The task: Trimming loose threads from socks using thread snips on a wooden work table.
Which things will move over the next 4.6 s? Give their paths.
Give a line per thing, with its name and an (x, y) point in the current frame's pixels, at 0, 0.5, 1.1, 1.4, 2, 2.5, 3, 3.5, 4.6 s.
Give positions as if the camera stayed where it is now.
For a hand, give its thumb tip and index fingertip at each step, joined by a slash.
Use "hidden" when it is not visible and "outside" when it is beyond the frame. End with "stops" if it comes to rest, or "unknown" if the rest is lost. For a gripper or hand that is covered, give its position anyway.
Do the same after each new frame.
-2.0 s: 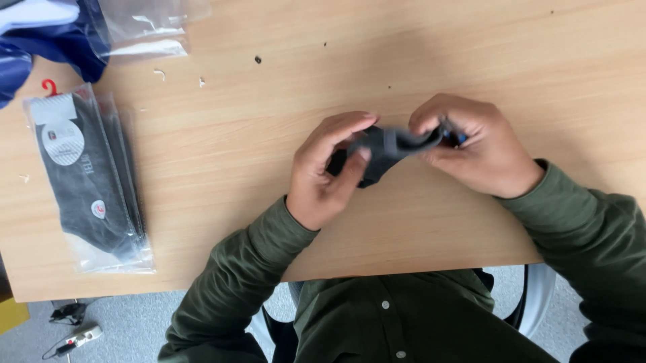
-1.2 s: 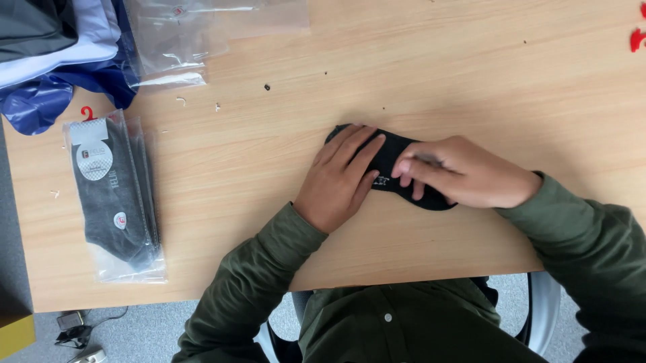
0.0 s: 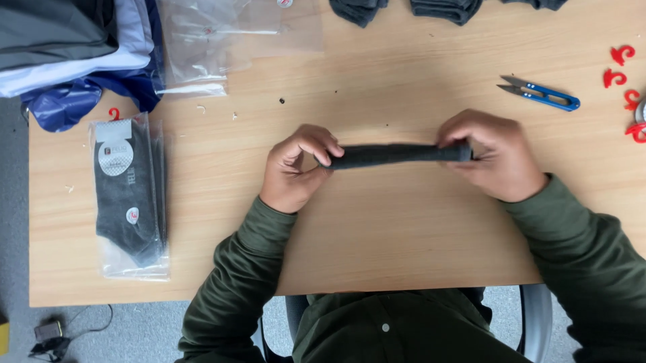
gray ankle sock: (396, 154) (381, 167) (377, 133) (407, 183) (400, 222) (400, 210) (411, 155) (410, 167) (400, 135)
left hand: (332, 160)/(324, 167) (349, 159)/(344, 120) (357, 155)/(364, 153) (377, 164)/(392, 146) (388, 187)/(371, 221) (409, 143)/(410, 177) (378, 143)/(381, 135) (392, 166)/(398, 160) (367, 151)/(347, 133)
right hand: (431, 160)/(436, 151) (423, 222)/(406, 209) (401, 157)/(410, 147) (448, 142)/(419, 130) (394, 186)/(429, 212) (455, 197)/(410, 204) (436, 140)/(405, 146) (434, 151)/(402, 162) (429, 133)/(422, 119)

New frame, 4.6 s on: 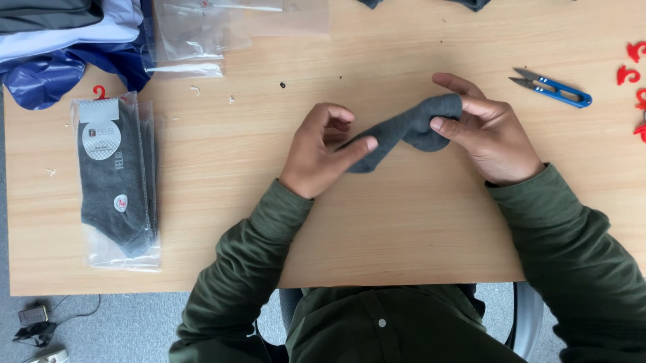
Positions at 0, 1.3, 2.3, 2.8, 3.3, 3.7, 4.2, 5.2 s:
gray ankle sock: (406, 126) (387, 136) (388, 140) (383, 134) (366, 158) (425, 169) stops
dark gray inside-out ankle sock: hidden hidden hidden hidden hidden outside outside (374, 167)
left hand: (372, 143)/(351, 122) (322, 116)/(320, 93) (322, 129)/(327, 114) (319, 128)/(323, 112) (374, 161)/(366, 117) (354, 150)/(352, 113) (367, 165)/(379, 140) (376, 158)/(380, 141)
right hand: (436, 126)/(430, 110) (446, 138)/(429, 103) (443, 161)/(444, 140) (467, 113)/(454, 105) (380, 161)/(377, 120) (399, 165)/(387, 131) outside (416, 175)/(419, 177)

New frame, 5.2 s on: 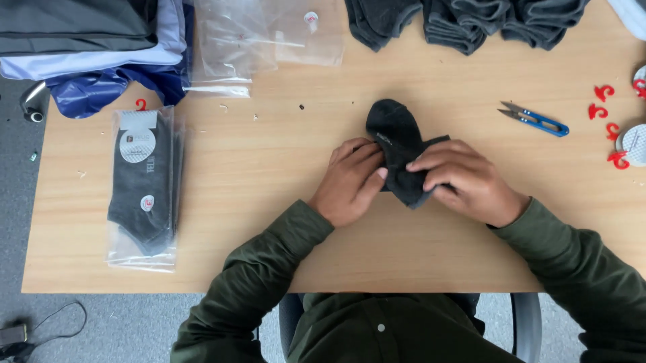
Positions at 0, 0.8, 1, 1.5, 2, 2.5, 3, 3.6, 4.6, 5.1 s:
dark gray inside-out ankle sock: (402, 151) (399, 171) (389, 176) (397, 195) (402, 195) (399, 186) (406, 181) (412, 179) (418, 164) (415, 164)
blue thread snips: (535, 119) (526, 117) (534, 115) (449, 185) (444, 179) (442, 174) (448, 162) (463, 154) (432, 200) (422, 207)
left hand: (386, 171)/(389, 158) (363, 158)/(370, 134) (362, 164)/(372, 126) (397, 187)/(383, 151) (400, 184)/(401, 160) (390, 176)/(390, 158) (388, 179)/(383, 169) (386, 178)/(387, 167) (393, 212)/(397, 205) (387, 202)/(388, 200)
right hand: (422, 185)/(424, 187) (518, 124)/(525, 106) (528, 116)/(536, 111) (405, 187)/(416, 168) (411, 172)/(409, 169) (446, 164)/(415, 157) (413, 174)/(422, 158) (433, 159)/(434, 131) (417, 209)/(403, 195) (412, 220)/(398, 198)

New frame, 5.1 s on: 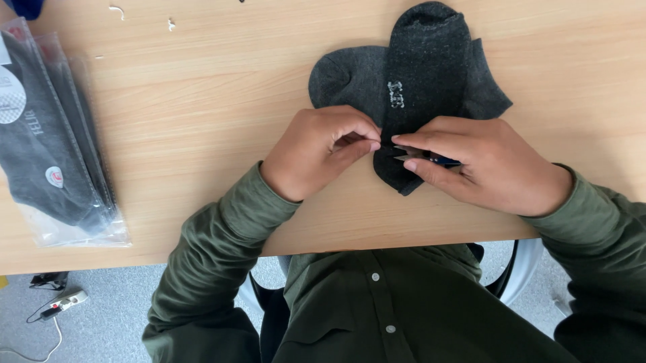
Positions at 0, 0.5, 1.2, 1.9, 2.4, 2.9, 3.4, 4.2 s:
blue thread snips: (429, 156) (425, 157) (414, 154) (415, 153) (443, 133) (443, 147) (426, 153) (438, 136)
left hand: (379, 146)/(381, 144) (378, 148)/(383, 142) (378, 143)/(375, 143) (377, 142)/(374, 144) (351, 123)/(362, 129) (390, 148)/(394, 146) (383, 144)/(384, 143) (288, 65)/(298, 71)
right hand: (414, 170)/(395, 140) (410, 168)/(399, 145) (398, 161)/(393, 139) (395, 156)/(390, 145) (421, 145)/(414, 121) (419, 161)/(406, 137) (404, 161)/(397, 142) (415, 147)/(406, 125)

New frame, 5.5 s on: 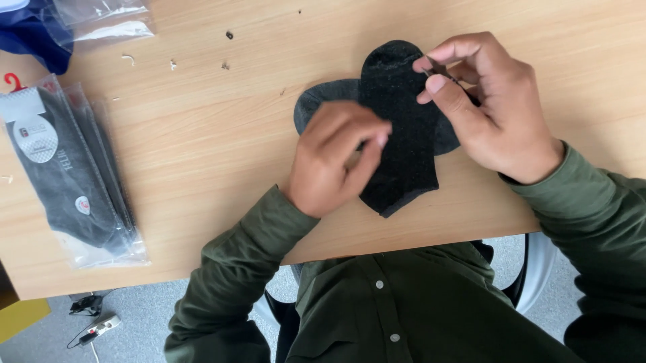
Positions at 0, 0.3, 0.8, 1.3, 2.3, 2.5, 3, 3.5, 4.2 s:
dark gray inside-out ankle sock: (401, 129) (397, 134) (398, 130) (401, 123) (385, 124) (379, 120) (378, 117) (380, 114) (376, 121)
blue thread snips: (447, 79) (436, 89) (465, 69) (470, 81) (484, 68) (489, 75) (402, 130) (402, 142) (376, 175)
left hand: (378, 134)/(387, 132) (383, 76)/(389, 52) (371, 84)/(376, 76) (355, 86)/(357, 83) (351, 154)/(349, 123) (347, 145)/(337, 106) (349, 170)/(355, 154) (350, 177)/(353, 175) (337, 170)/(340, 170)
right hand: (431, 83)/(439, 59) (414, 94)/(417, 67) (447, 56)/(455, 35) (423, 89)/(427, 83) (443, 75)/(445, 53) (447, 63)/(457, 39) (380, 147)/(369, 110) (384, 155)/(367, 124) (373, 185)/(350, 168)

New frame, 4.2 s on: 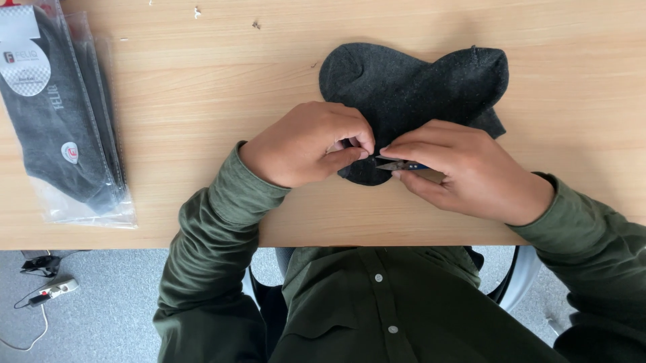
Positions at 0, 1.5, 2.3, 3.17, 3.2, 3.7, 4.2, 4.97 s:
blue thread snips: (406, 165) (418, 159) (405, 162) (399, 181) (398, 181) (393, 181) (392, 174) (395, 171)
left hand: (364, 154)/(367, 155) (373, 160)/(376, 160) (369, 155)/(372, 155) (361, 182)/(359, 172) (362, 183)/(359, 173) (360, 176)/(362, 175) (355, 167)/(357, 171) (356, 165)/(357, 164)
right hand: (399, 176)/(381, 155) (409, 173)/(387, 150) (391, 170)/(376, 157) (398, 194)/(374, 171) (398, 194)/(373, 172) (396, 191)/(374, 173) (387, 183)/(371, 164) (380, 180)/(365, 164)

